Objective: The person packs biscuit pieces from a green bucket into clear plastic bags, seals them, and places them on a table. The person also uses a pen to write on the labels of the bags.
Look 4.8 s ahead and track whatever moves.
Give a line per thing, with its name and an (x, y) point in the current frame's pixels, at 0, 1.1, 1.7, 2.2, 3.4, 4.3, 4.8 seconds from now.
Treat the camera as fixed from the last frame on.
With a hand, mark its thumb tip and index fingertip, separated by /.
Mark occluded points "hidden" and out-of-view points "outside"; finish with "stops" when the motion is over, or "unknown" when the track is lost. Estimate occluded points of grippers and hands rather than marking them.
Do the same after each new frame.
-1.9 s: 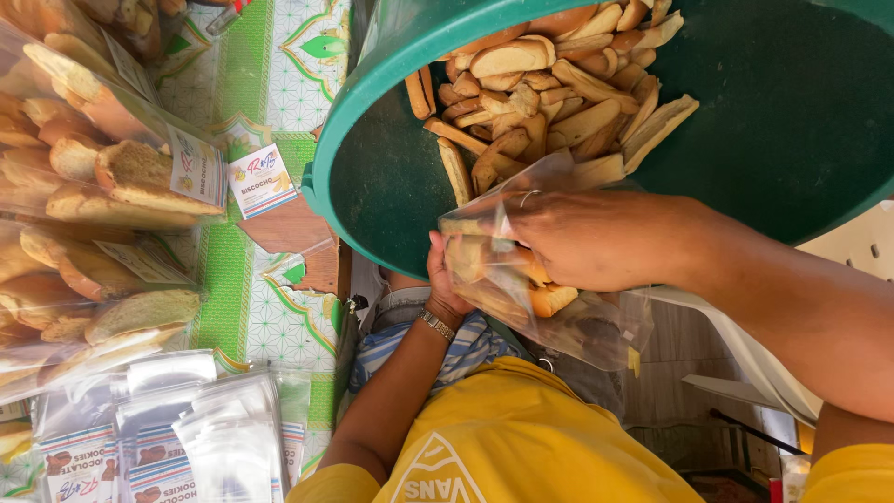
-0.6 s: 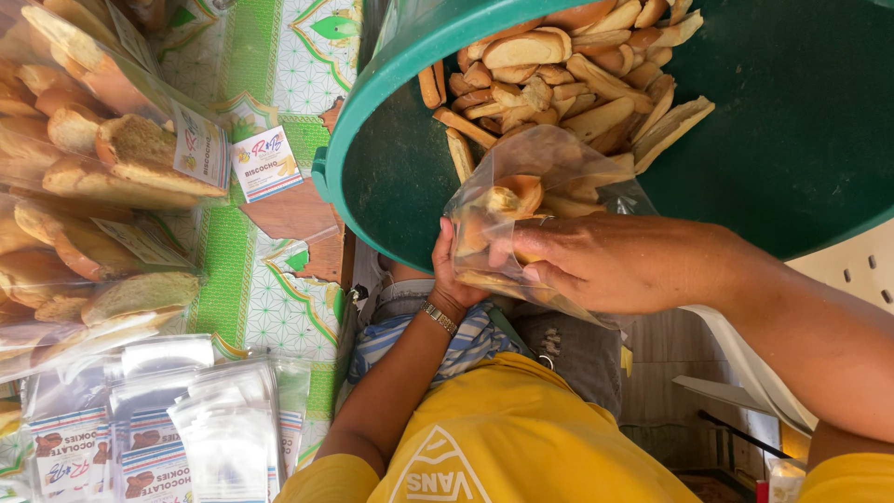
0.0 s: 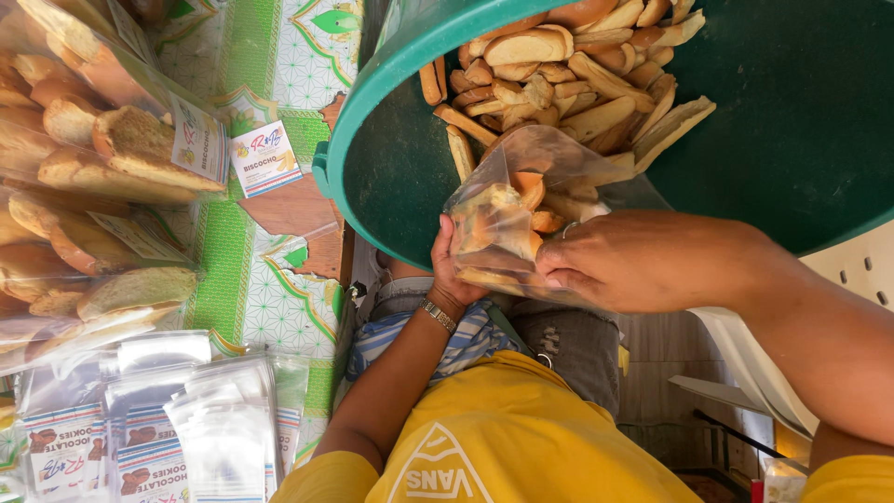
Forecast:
clear plastic biscuit bag: (524, 224) (535, 222) (568, 236) (549, 213) outside outside outside
clear plastic bag with biscocho label: (270, 154) (270, 154) (270, 154) (270, 154) (270, 154) (270, 154) (245, 140)
long toasted biscuit slice: hidden (719, 128) (534, 255) (512, 265) outside hidden hidden
left hand: (440, 212)/(496, 203) (409, 214)/(454, 194) (454, 228)/(488, 218) (431, 217)/(490, 203) outside outside (282, 181)/(236, 151)
right hand: (546, 290)/(547, 285) (778, 170)/(791, 140) (597, 268)/(567, 251) (637, 259)/(632, 220) (685, 131)/(665, 119) (724, 184)/(713, 174) (690, 211)/(679, 201)

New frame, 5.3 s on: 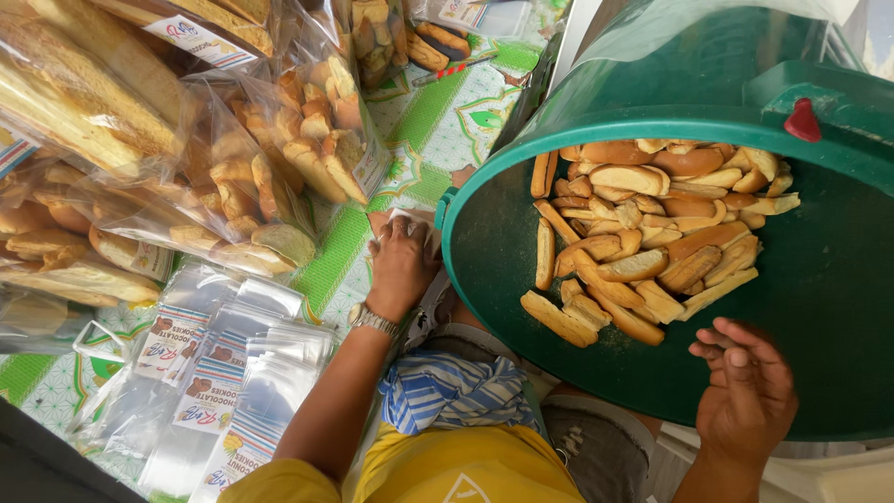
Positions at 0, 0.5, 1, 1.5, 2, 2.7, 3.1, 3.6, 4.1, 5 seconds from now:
clear plastic bag with biscocho label: (415, 203) (516, 260) (570, 354) (564, 375) (585, 359) (618, 359) (624, 358) (593, 325) (631, 248) (622, 353)
left hand: (439, 249)/(424, 227) (468, 316)/(466, 300) (566, 277)/(572, 265) (577, 252)/(571, 296) (588, 258)/(576, 285) (604, 307)/(613, 314) (597, 309)/(611, 306) (588, 290)/(587, 279) (556, 248)/(572, 238) (631, 315)/(641, 269)
right hand: (737, 348)/(731, 334) (670, 372)/(618, 285) (587, 328)/(602, 300) (568, 291)/(580, 308) (641, 268)/(641, 291) (630, 269)/(656, 297) (624, 268)/(660, 296) (620, 272)/(652, 264) (702, 283)/(719, 277) (626, 297)/(626, 267)

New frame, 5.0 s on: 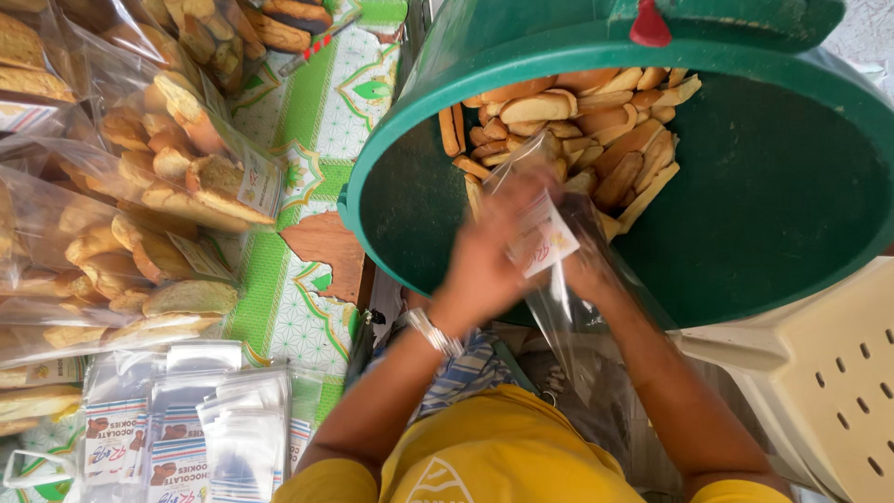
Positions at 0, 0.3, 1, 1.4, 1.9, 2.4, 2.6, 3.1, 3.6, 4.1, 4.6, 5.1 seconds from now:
clear plastic bag with biscocho label: (566, 279) (588, 297) (563, 311) (562, 321) (557, 318) (555, 341) (573, 333) (550, 348) (488, 366) (494, 357) (487, 345) (454, 288)
left hand: (544, 249)/(537, 200) (506, 192)/(519, 195) (498, 204)/(507, 210) (491, 215)/(508, 202) (497, 229)/(510, 227) (511, 242)/(519, 243) (471, 251)/(513, 222) (459, 304)/(485, 262) (369, 335)/(403, 306) (374, 326)/(410, 298) (375, 315)/(407, 291) (343, 315)/(376, 287)
right hand: (544, 228)/(535, 198) (519, 282)/(528, 226) (502, 307)/(495, 260) (512, 317)/(490, 268) (511, 303)/(497, 274) (496, 326)/(474, 308) (568, 278)/(517, 282) (521, 336)/(480, 334) (559, 218)/(553, 184) (599, 92)/(614, 80) (528, 107)/(530, 100) (632, 155)/(633, 128)

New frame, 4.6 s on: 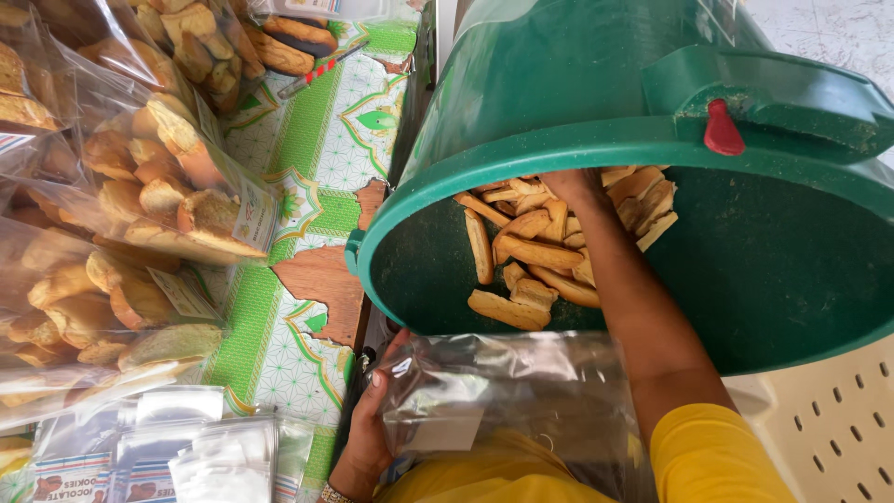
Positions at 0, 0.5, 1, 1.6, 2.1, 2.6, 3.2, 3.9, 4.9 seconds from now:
clear plastic bag with biscocho label: (496, 398) (461, 335) (484, 348) (481, 350) (487, 355) (488, 358) (472, 342) (475, 366) (483, 337)
pair of toasted biscuit slices: hidden (618, 209) (463, 361) (461, 351) (464, 351) (460, 353) (455, 352) (455, 372) (449, 354)
small stack of biscuit slices: hidden hidden hidden hidden hidden hidden (559, 211) (559, 201) (643, 222)
left hand: (380, 368)/(409, 334) (344, 367)/(376, 330) (360, 367)/(389, 334) (354, 358)/(392, 321) (368, 347)/(399, 316) (362, 352)/(396, 315) (354, 364)/(383, 326) (351, 387)/(384, 341) (371, 382)/(378, 332)
right hand: (534, 142)/(536, 135) (651, 212)/(651, 183) (590, 239)/(566, 223) (509, 123)/(513, 115) (518, 138)/(521, 124) (550, 147)/(557, 129) (613, 169)/(614, 159) (580, 206)/(594, 183) (652, 241)/(683, 205)

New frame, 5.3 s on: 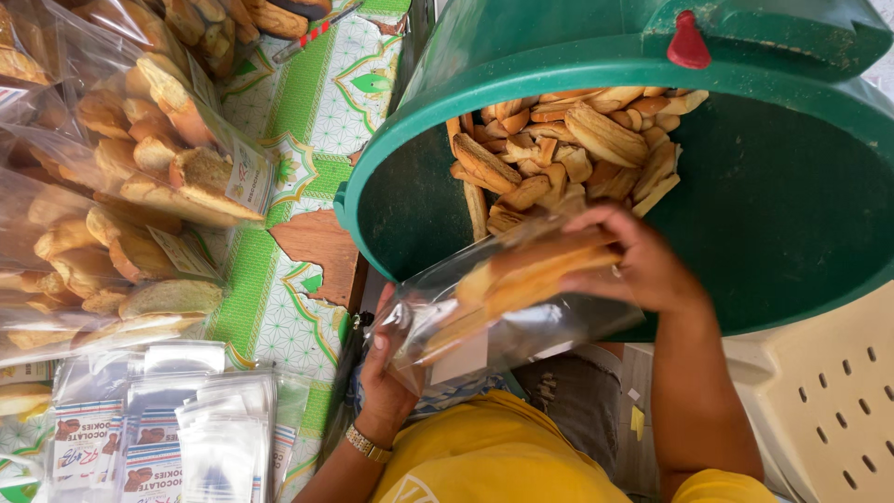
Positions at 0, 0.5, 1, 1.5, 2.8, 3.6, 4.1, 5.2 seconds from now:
clear plastic bag with biscocho label: (496, 310) (457, 355) (439, 346) (425, 328) (445, 277) (526, 327) (507, 316) (493, 269)
small stack of biscuit slices: (538, 268) (409, 348) (392, 346) (380, 329) (382, 316) hidden hidden hidden
handful of biscuit slices: (485, 162) (485, 162) (483, 161) (475, 149) (695, 223) (478, 338) (452, 325) (421, 290)
left hand: (379, 335)/(394, 285) (322, 335)/(388, 291) (308, 329)/(376, 288) (300, 328)/(363, 292) (303, 364)/(300, 265) (411, 398)/(403, 270) (382, 334)/(407, 247) (333, 285)/(389, 236)
right hand: (567, 287)/(566, 233) (536, 228)/(545, 216) (501, 163)/(509, 146) (473, 165)/(492, 147) (705, 253)/(714, 197) (552, 321)/(551, 279) (649, 284)/(578, 261) (630, 183)/(636, 180)

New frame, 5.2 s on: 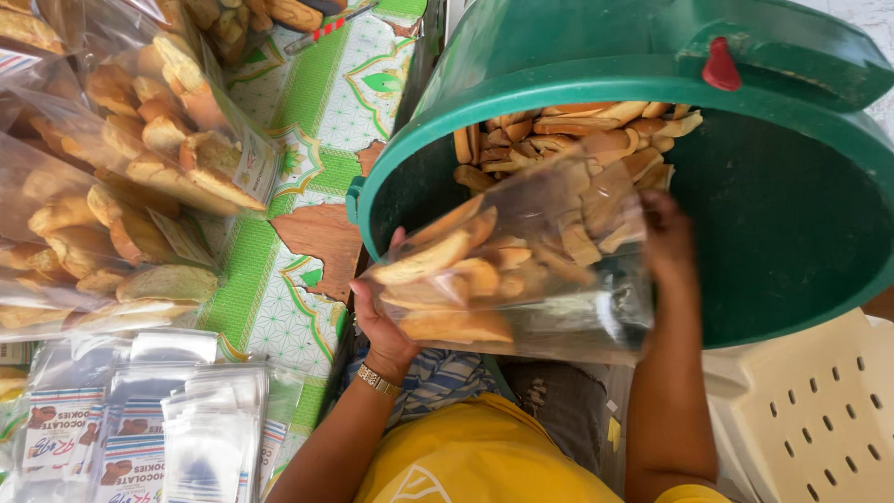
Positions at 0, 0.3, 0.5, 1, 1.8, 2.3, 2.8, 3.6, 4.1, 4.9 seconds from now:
clear plastic bag with biscocho label: (503, 272) (473, 245) (503, 273) (505, 271) (525, 304) (510, 311) (525, 322) (522, 268) (522, 260) (509, 267)
handful of biscuit slices: (440, 286) (423, 273) (440, 288) (445, 282) hidden hidden hidden hidden hidden hidden
long golden biscuit slice: hidden hidden hidden (703, 254) (606, 317) (559, 316) (478, 298) (459, 272) (448, 271) (451, 282)
long pale biscuit slice: hidden hidden hidden hidden hidden hidden hidden hidden (619, 186) (735, 260)
left hand: (346, 278)/(401, 234) (347, 271)/(401, 237) (352, 279)/(407, 239) (373, 315)/(384, 230) (395, 328)/(421, 234) (422, 342)/(429, 239) (420, 313)/(435, 246) (390, 264)/(452, 255) (381, 267)/(440, 251) (367, 274)/(408, 237)
right hand: (632, 201)/(636, 198) (542, 225)/(536, 213) (545, 221)/(552, 205) (745, 267)/(763, 258) (668, 324)/(636, 284) (637, 324)/(596, 294) (551, 321)/(539, 294) (625, 164)/(664, 142) (650, 209)/(661, 189) (817, 286)/(839, 274)

